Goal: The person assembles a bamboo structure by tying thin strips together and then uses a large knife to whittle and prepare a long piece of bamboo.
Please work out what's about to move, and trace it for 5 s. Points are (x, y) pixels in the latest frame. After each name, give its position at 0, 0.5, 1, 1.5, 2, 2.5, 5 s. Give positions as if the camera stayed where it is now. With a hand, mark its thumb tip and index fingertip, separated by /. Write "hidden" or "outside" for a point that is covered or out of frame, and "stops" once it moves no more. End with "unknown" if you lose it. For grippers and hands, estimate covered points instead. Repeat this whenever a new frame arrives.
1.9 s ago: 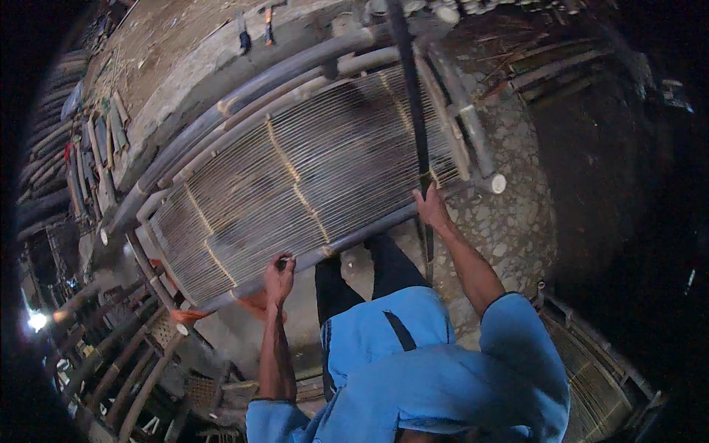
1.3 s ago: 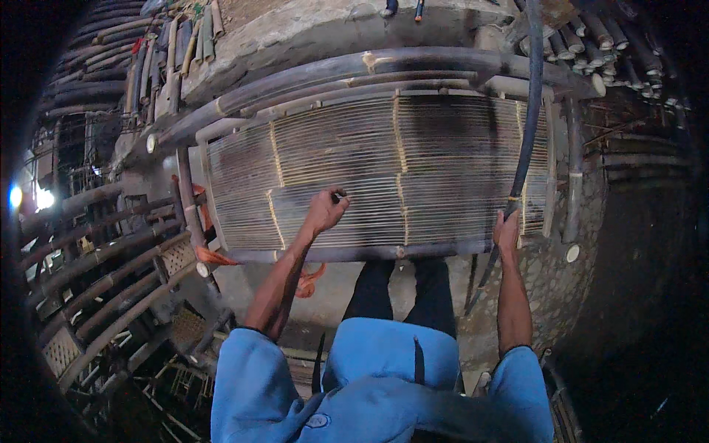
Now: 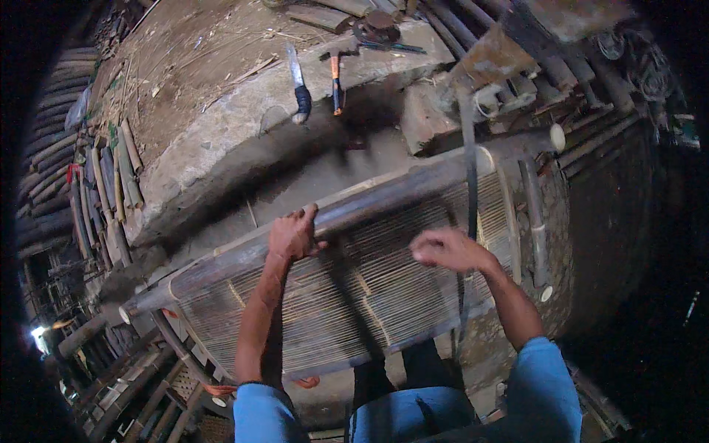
large knife with black handle: (298, 84) (301, 77) (244, 83) (546, 302) (510, 396) (524, 434) (509, 428)
long bamboo slat with dark skin: (472, 205) (472, 205) (472, 205) (472, 205) (452, 348) outside (630, 405)
left hand: (323, 246)/(312, 206) (334, 249)/(324, 214) (327, 247)/(317, 211) (451, 256)/(471, 247) (423, 326)/(420, 319) (424, 430)/(410, 420) unknown
right hand: (418, 253)/(417, 246) (297, 112)/(323, 96) (266, 150)/(266, 132) (527, 356)/(526, 339) (490, 395)/(484, 391) (518, 418)/(512, 411) (488, 431)/(486, 432)

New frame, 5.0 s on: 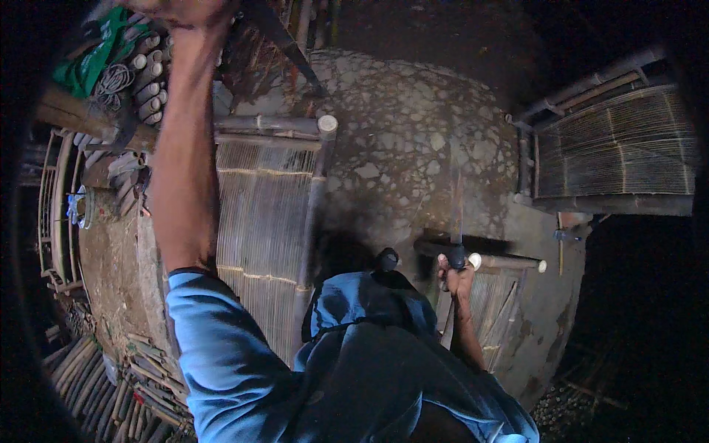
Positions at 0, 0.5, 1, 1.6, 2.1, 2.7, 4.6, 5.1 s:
large knife with black handle: (456, 227) (463, 149) (531, 205) (526, 246) (524, 249) (553, 241) (568, 64) (454, 122)
long bamboo slat with dark skin: (271, 31) (311, 26) (472, 176) (497, 231) (503, 219) (528, 197) (555, 56) hidden
right hand: (441, 256)/(446, 258) (451, 209)/(449, 198) (506, 290)/(519, 238) (498, 335)/(526, 284) (497, 332)/(526, 284) (518, 316)/(553, 275) (564, 122)/(573, 101) (462, 143)/(466, 132)

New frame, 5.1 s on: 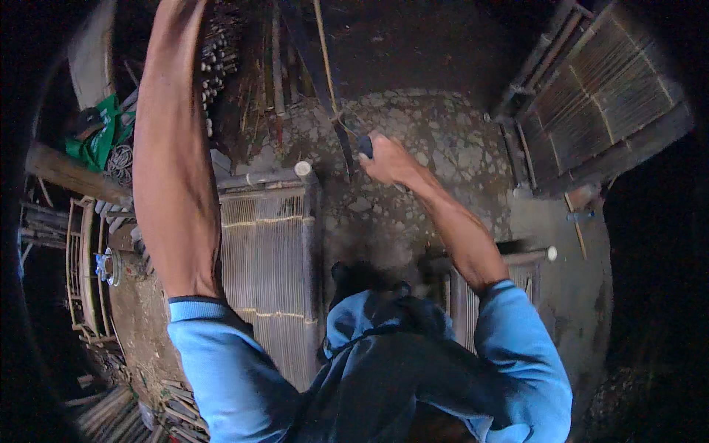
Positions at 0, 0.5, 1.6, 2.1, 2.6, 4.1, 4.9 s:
large knife with black handle: (352, 133) (310, 154) (342, 197) (356, 217) (369, 249) (365, 247) (410, 188)
long bamboo slat with dark skin: hidden hidden (294, 155) (305, 162) (309, 150) (230, 187) (194, 236)
thin split bamboo offcut: hidden hidden (323, 159) (335, 172) (337, 164) hidden hidden
right hand: (363, 148)/(370, 137) (317, 183)/(323, 165) (350, 215)/(353, 201) (363, 236)/(366, 218) (370, 258)/(377, 251) (378, 264)/(387, 254) (415, 203)/(423, 202)

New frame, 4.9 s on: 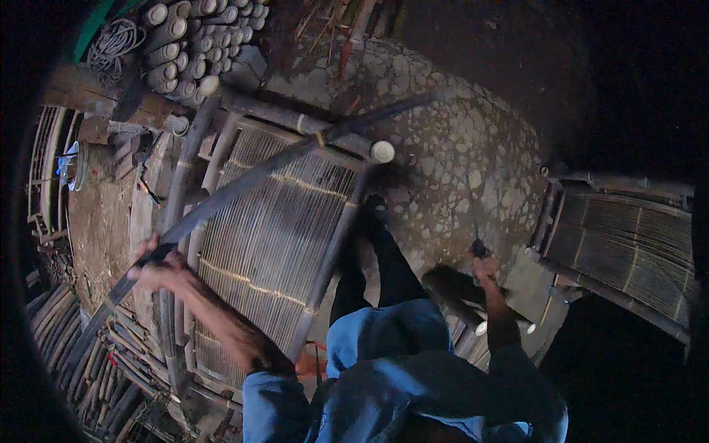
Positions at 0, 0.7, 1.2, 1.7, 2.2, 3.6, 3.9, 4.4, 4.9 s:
large knife with black handle: (476, 233) (475, 214) (457, 186) (460, 212) (464, 278) (452, 379) outside (383, 439) (396, 350)
long bamboo slat with dark skin: (216, 202) (251, 157) (232, 174) (186, 186) (256, 304) outside outside outside (455, 429)
thin split bamboo offcut: hidden hidden (223, 192) (216, 136) (273, 107) stops
left hand: (129, 266)/(139, 247) (212, 181)/(218, 172) (210, 177)/(216, 173) (147, 207)/(178, 186) (130, 364)/(175, 336) outside outside outside outside
right hand: (475, 253)/(479, 252) (469, 235)/(474, 240) (462, 211)/(467, 209) (455, 228)/(459, 222) (450, 284)/(459, 280) (444, 395)/(453, 370) (438, 440)/(447, 425) (439, 413)/(439, 391) (425, 370)/(432, 353)

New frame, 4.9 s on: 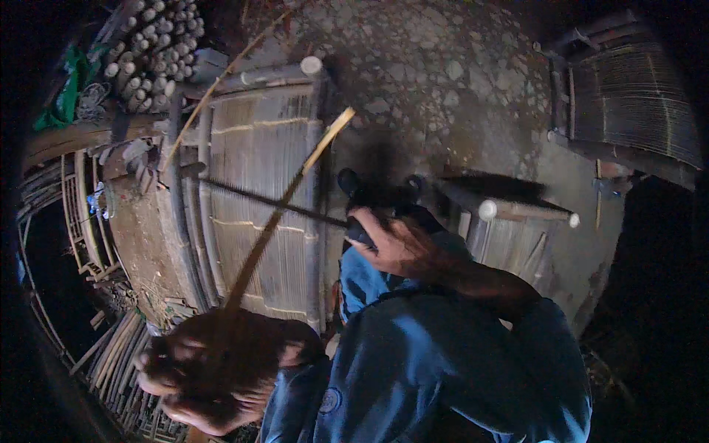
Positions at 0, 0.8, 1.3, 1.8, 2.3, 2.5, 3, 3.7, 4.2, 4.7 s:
large knife with black handle: (299, 210) (357, 159) (388, 161) (444, 123) (384, 66) (331, 42) (213, 174) (217, 139) (269, 13) (255, 42)
long bamboo slat with dark skin: (255, 257) (277, 143) (274, 141) (250, 49) (137, 108) (169, 118) (228, 136) (212, 114) (254, 83) (244, 92)
left hand: (195, 396)/(160, 377) (178, 176)/(215, 181) (169, 169)/(206, 173) (316, 84)/(310, 75) (154, 136)/(160, 118) (180, 167)/(193, 155) (223, 177)/(238, 169) (210, 157)/(226, 152) (237, 223)/(250, 216) (232, 242)/(243, 234)
right hand: (356, 241)/(356, 216) (374, 175)/(384, 163) (384, 172)/(390, 157) (443, 152)/(451, 147) (388, 96)/(402, 101) (329, 75)/(352, 82) (229, 168)/(263, 143) (235, 129)/(271, 108) (259, 29)/(299, 33) (264, 57)/(300, 53)

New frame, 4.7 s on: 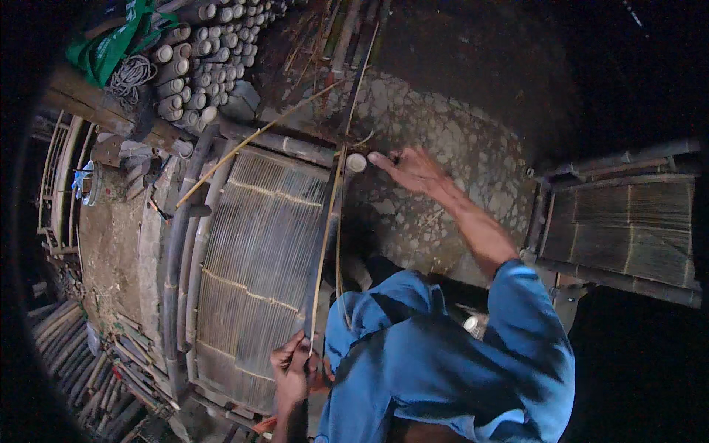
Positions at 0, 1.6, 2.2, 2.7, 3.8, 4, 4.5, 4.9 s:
large knife with black handle: (354, 150) (346, 170) (351, 153) (476, 78) (364, 107) (357, 115) (399, 87) (302, 234)
long bamboo slat with dark skin: (332, 199) (345, 195) (343, 210) (314, 208) (335, 190) (325, 199) (337, 237) (328, 223)
left hand: (302, 345)/(306, 336) (323, 312)/(330, 293) (298, 366)/(301, 351) (271, 370)/(277, 363) (304, 326)/(305, 313) (301, 357)/(295, 343) (296, 358)/(298, 354) (338, 237)/(341, 245)
right hand: (368, 178)/(387, 180) (382, 185)/(404, 188) (392, 163)/(419, 178) (474, 78)/(474, 107) (378, 132)/(405, 147) (380, 136)/(407, 144) (415, 110)/(431, 122) (341, 242)/(365, 239)

